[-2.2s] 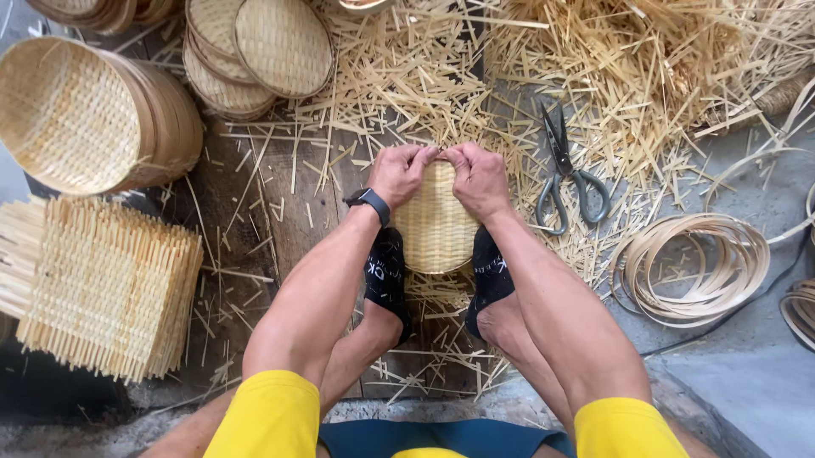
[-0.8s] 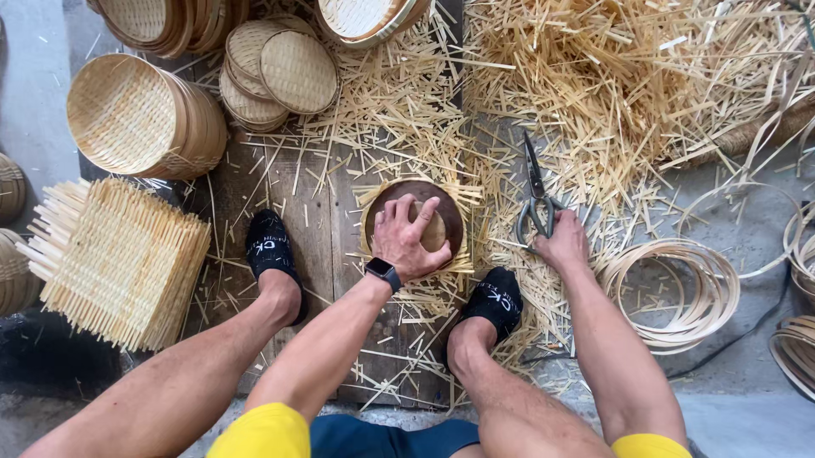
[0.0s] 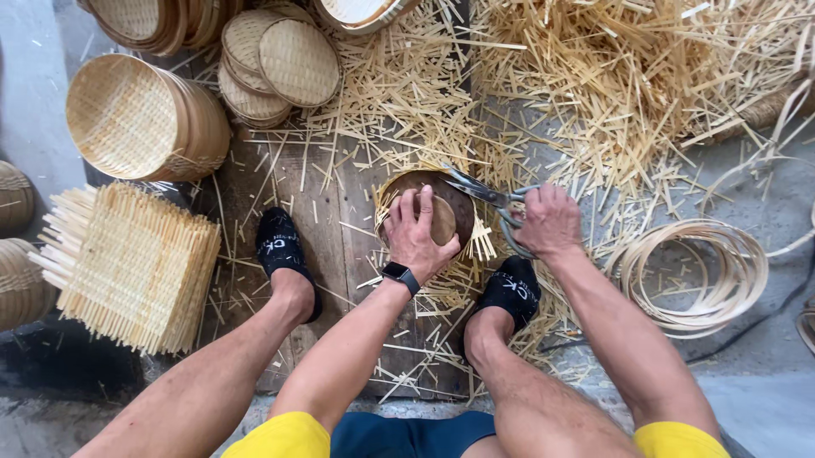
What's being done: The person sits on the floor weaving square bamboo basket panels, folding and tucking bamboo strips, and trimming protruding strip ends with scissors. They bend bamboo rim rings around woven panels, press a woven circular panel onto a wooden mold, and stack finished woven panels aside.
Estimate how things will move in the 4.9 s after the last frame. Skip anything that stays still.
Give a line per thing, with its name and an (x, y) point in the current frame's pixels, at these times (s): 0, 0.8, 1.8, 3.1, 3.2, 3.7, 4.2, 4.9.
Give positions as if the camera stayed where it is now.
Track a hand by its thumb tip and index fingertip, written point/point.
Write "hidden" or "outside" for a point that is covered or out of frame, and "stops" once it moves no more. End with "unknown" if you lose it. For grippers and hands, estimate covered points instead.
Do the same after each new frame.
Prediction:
left hand: (454, 239)/(427, 185) (429, 262)/(454, 209) (450, 248)/(430, 194) (444, 251)/(433, 191) (438, 254)/(435, 193) (451, 256)/(435, 190) (453, 250)/(435, 190) (438, 264)/(455, 213)
right hand: (511, 212)/(540, 212) (508, 221)/(536, 195) (515, 228)/(533, 208) (521, 210)/(533, 205) (530, 209)/(538, 210) (528, 211)/(541, 207) (518, 220)/(541, 208) (523, 210)/(540, 216)

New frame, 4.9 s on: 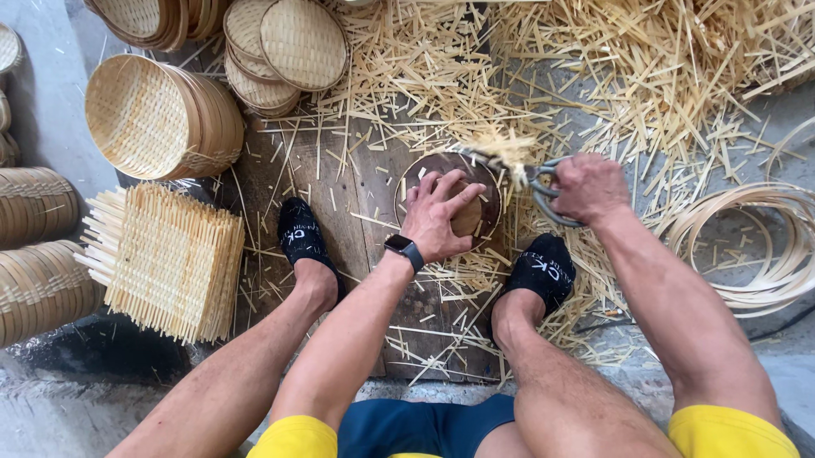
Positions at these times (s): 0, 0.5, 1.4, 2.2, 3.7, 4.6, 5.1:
round woven bamboo tray: hidden hidden hidden hidden (459, 195) (402, 179) (423, 175)
dark round wooden mold: (448, 200) (447, 208) (451, 202) (468, 213) (467, 195) (533, 219) (525, 219)
large metal scissors: (525, 170) (531, 175) (551, 179) (582, 145) stops
left hand: (465, 243)/(480, 188) (443, 253)/(485, 219) (484, 205)/(442, 166) (477, 158)/(464, 155) (437, 221)/(431, 200) (341, 172)/(362, 168) (405, 237)/(419, 204)
right hand: (556, 180)/(576, 185) (562, 181)/(574, 183) (556, 196)/(577, 197) (507, 196)/(512, 192) (518, 216)/(524, 205) (561, 244)/(540, 225) (554, 244)/(532, 226)

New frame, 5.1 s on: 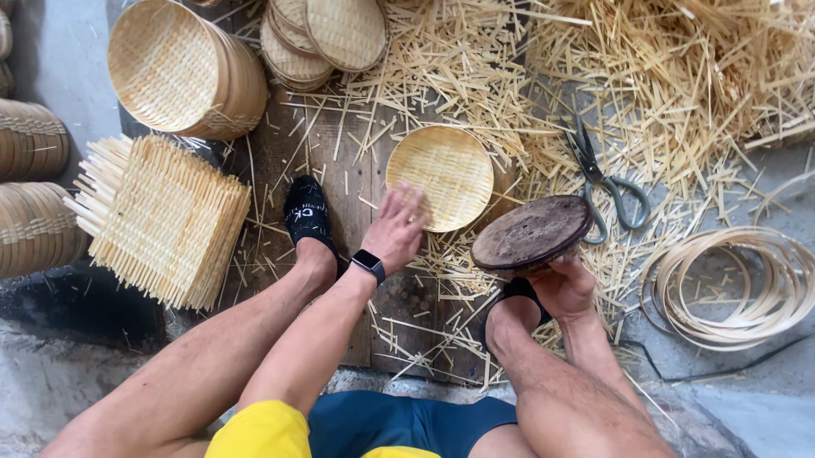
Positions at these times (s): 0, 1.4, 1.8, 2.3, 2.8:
round woven bamboo tray: (439, 178) (157, 48) stops
dark round wooden mold: (531, 234) (512, 211) (487, 177) (466, 174) hidden
square woven bamboo panel: (153, 218) (153, 218) (151, 199) (66, 194) (457, 182)
left hand: (410, 235)/(428, 206) (203, 103)/(187, 81) (228, 225)/(182, 201) (91, 189)/(89, 186) (466, 260)/(484, 232)
right hand: (555, 262)/(537, 242) (543, 228)/(523, 207) (513, 200)/(508, 190) (513, 204)/(508, 204) (520, 193)/(517, 184)

